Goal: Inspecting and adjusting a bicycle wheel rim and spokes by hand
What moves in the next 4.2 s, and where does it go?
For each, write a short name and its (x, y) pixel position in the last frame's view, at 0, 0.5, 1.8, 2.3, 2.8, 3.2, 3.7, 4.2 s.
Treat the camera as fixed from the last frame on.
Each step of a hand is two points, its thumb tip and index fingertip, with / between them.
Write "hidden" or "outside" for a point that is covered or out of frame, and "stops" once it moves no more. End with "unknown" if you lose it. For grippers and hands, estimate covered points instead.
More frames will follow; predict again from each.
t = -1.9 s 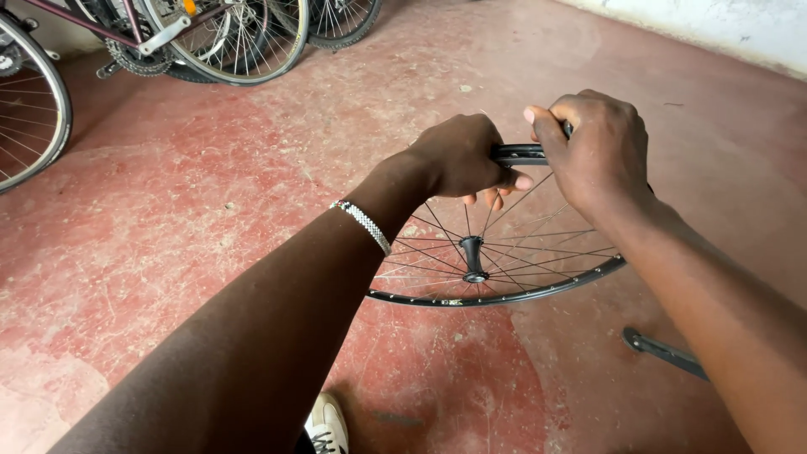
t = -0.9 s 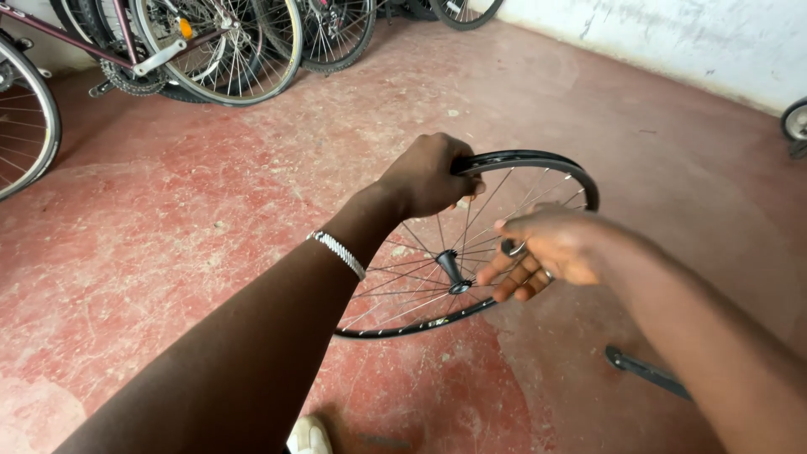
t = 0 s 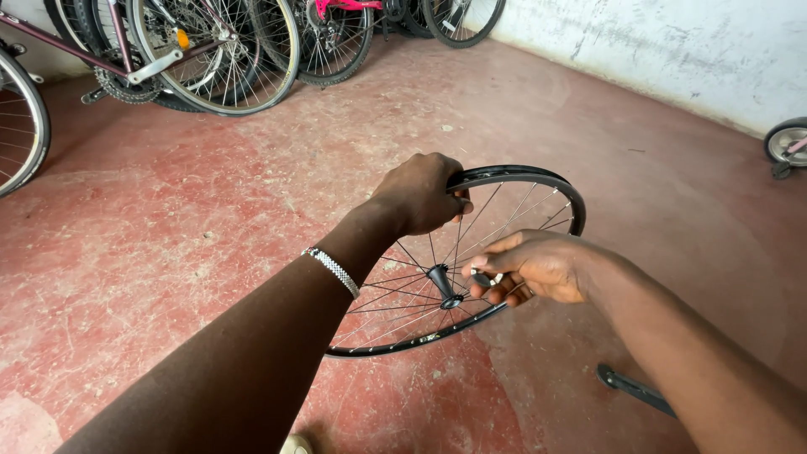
small round spoke wrench: (485, 276) (482, 274) (478, 216) (475, 213) (472, 216) (476, 214) stops
left hand: (464, 207)/(459, 207) (465, 208)/(460, 205) (489, 199)/(484, 184) (482, 233)/(475, 206) (472, 239)/(463, 223) (464, 218)/(456, 227) stops
right hand: (476, 263)/(471, 272) (484, 293)/(471, 273) (492, 207)/(485, 197) (483, 210)/(476, 200) (476, 218)/(472, 208) (472, 219)/(476, 209) (486, 211)/(482, 193) (490, 204)/(489, 204)

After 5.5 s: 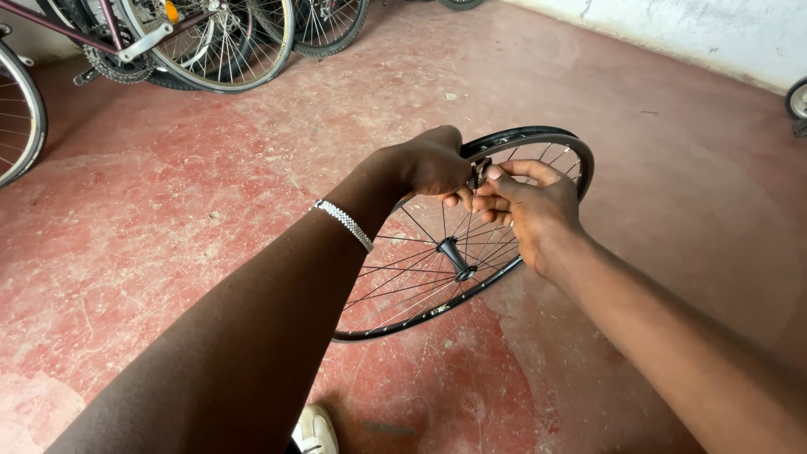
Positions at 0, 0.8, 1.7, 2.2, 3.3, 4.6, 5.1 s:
left hand: (480, 178)/(469, 191) (467, 192)/(463, 195) (476, 190)/(468, 192) (465, 184)/(465, 194) (475, 183)/(468, 185) (487, 185)/(478, 189) (483, 182)/(476, 183)
right hand: (497, 175)/(500, 168) (449, 176)/(454, 179) (469, 182)/(463, 170) (486, 176)/(495, 174) (496, 176)/(498, 165) (493, 182)/(507, 174) (472, 175)/(475, 164)

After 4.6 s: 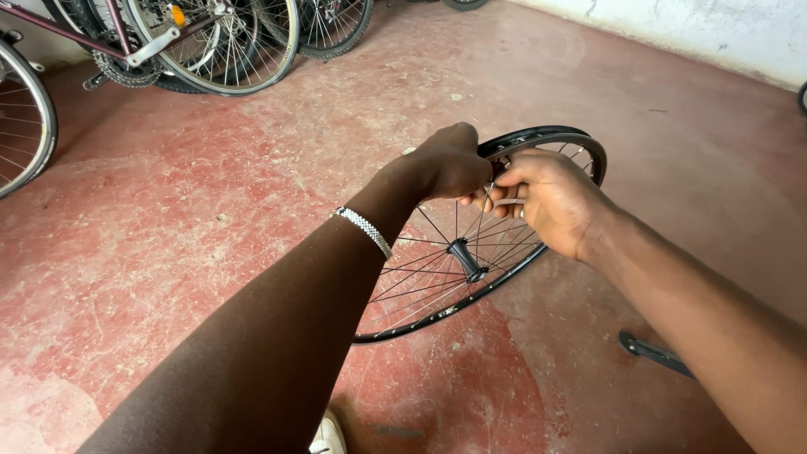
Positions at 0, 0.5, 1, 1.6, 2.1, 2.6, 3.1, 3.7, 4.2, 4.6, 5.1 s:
small round spoke wrench: (496, 174) (490, 175) (486, 178) (499, 176) (499, 179) (523, 202) (544, 183) (534, 180) (538, 177) (534, 179) (530, 182)
left hand: (490, 183)/(481, 187) (485, 181)/(478, 182) (479, 174)/(471, 179) (491, 174)/(481, 177) (491, 175)/(481, 176) (491, 171)/(489, 167) (509, 135)/(530, 131) (504, 134)/(513, 134) (490, 140)/(508, 136) (493, 144)/(502, 140) (505, 135)/(501, 136)
right hand: (496, 180)/(510, 172) (475, 173)/(477, 163) (493, 170)/(476, 174) (514, 169)/(496, 165) (511, 163)/(501, 162) (513, 160)/(505, 169) (525, 154)/(529, 154) (524, 141)/(507, 147) (523, 131)/(518, 145) (517, 143)/(513, 146) (521, 133)/(508, 151)

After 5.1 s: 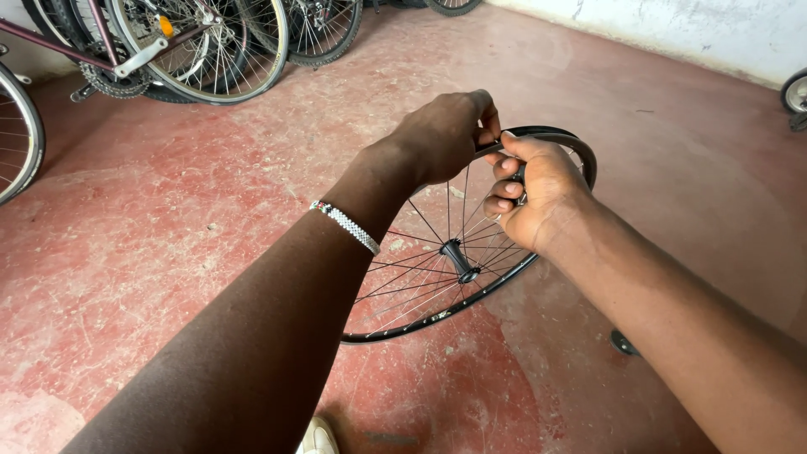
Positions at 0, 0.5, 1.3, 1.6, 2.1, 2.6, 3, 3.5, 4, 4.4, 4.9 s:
small round spoke wrench: (518, 183) (518, 183) (520, 175) (525, 175) (489, 214) (503, 213) (505, 202) (499, 213) hidden hidden hidden
left hand: (492, 136)/(488, 138) (489, 144)/(500, 144) (515, 140)/(512, 144) (518, 145)/(526, 147) (518, 138)/(505, 145) (499, 169)/(489, 162) (498, 163)/(491, 154) (497, 174)/(491, 163) (477, 162)/(474, 156) (481, 157)/(477, 157) (481, 160)/(476, 163)
right hand: (508, 134)/(495, 152) (511, 134)/(494, 152) (541, 125)/(518, 141) (555, 126)/(524, 143) (480, 184)/(480, 189) (492, 198)/(472, 204) (504, 190)/(487, 192) (503, 194)/(489, 202) (493, 237)/(490, 250) (487, 273)/(486, 282) (483, 275)/(485, 283)

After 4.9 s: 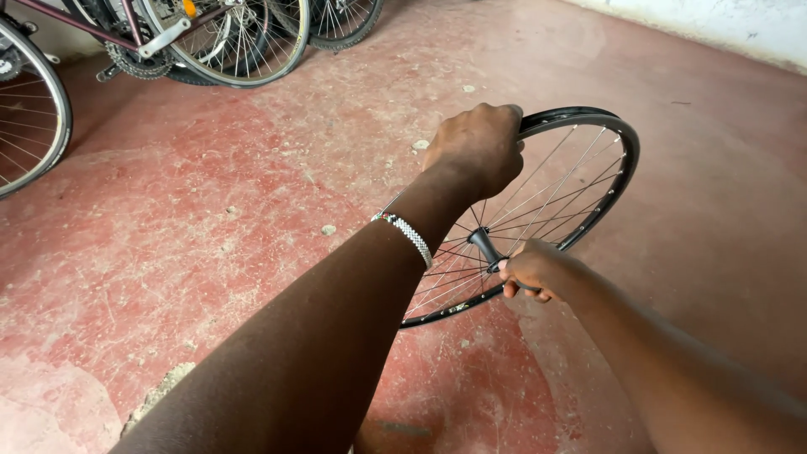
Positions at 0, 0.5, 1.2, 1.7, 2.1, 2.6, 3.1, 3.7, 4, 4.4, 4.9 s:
small round spoke wrench: hidden hidden (564, 331) (544, 311) (547, 296) hidden hidden hidden (549, 211) (551, 210) (531, 209)
thin black spoke: hidden hidden (560, 391) (498, 344) stops
left hand: (511, 153)/(505, 156) (512, 155)/(505, 161) (503, 141)/(497, 144) (512, 152)/(499, 157) (506, 149)/(500, 150) (519, 156)/(502, 161) (514, 140)/(491, 157) (532, 148)/(502, 160) (521, 139)/(491, 164) (521, 146)/(489, 167) (519, 138)/(480, 163)
right hand: (503, 270)/(505, 278) (501, 275)/(503, 282) (546, 348)/(551, 358) (527, 303)/(525, 308) (522, 275)/(534, 297) (530, 184)/(542, 182) (495, 173)/(485, 160) (501, 182)/(505, 188) (502, 199)/(521, 196) (527, 192)/(531, 195) (523, 206)/(521, 210)

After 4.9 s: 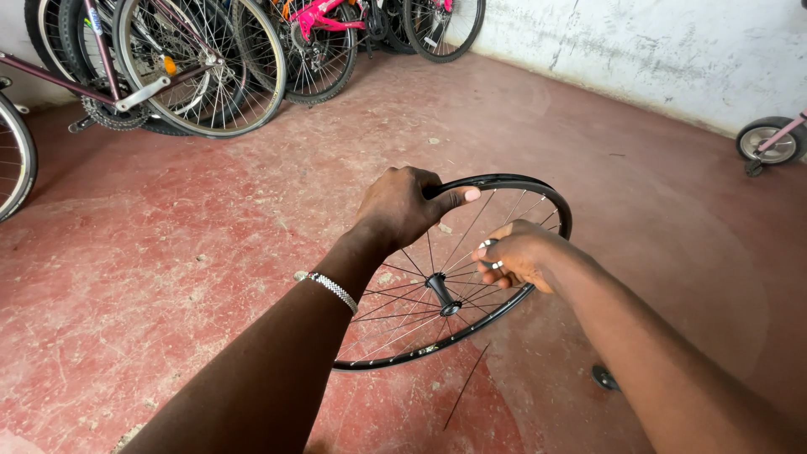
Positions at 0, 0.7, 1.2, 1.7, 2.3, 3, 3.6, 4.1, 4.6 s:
small round spoke wrench: (490, 255) (474, 269) (471, 269) (469, 269) (479, 265) (490, 254) (508, 238) (499, 230) (494, 213)
left hand: (471, 196)/(439, 216) (473, 194)/(441, 219) (474, 192)/(442, 219) (473, 193)/(441, 220) (474, 192)/(440, 221) (485, 197)/(449, 224) (484, 199)/(450, 225) (482, 205)/(447, 230) (476, 205)/(441, 229)
right hand: (482, 253)/(482, 256) (472, 273)/(462, 260) (468, 250)/(458, 257) (473, 261)/(459, 255) (482, 268)/(488, 254) (491, 247)/(488, 238) (513, 229)/(513, 226) (504, 222)/(505, 220) (497, 208)/(501, 202)

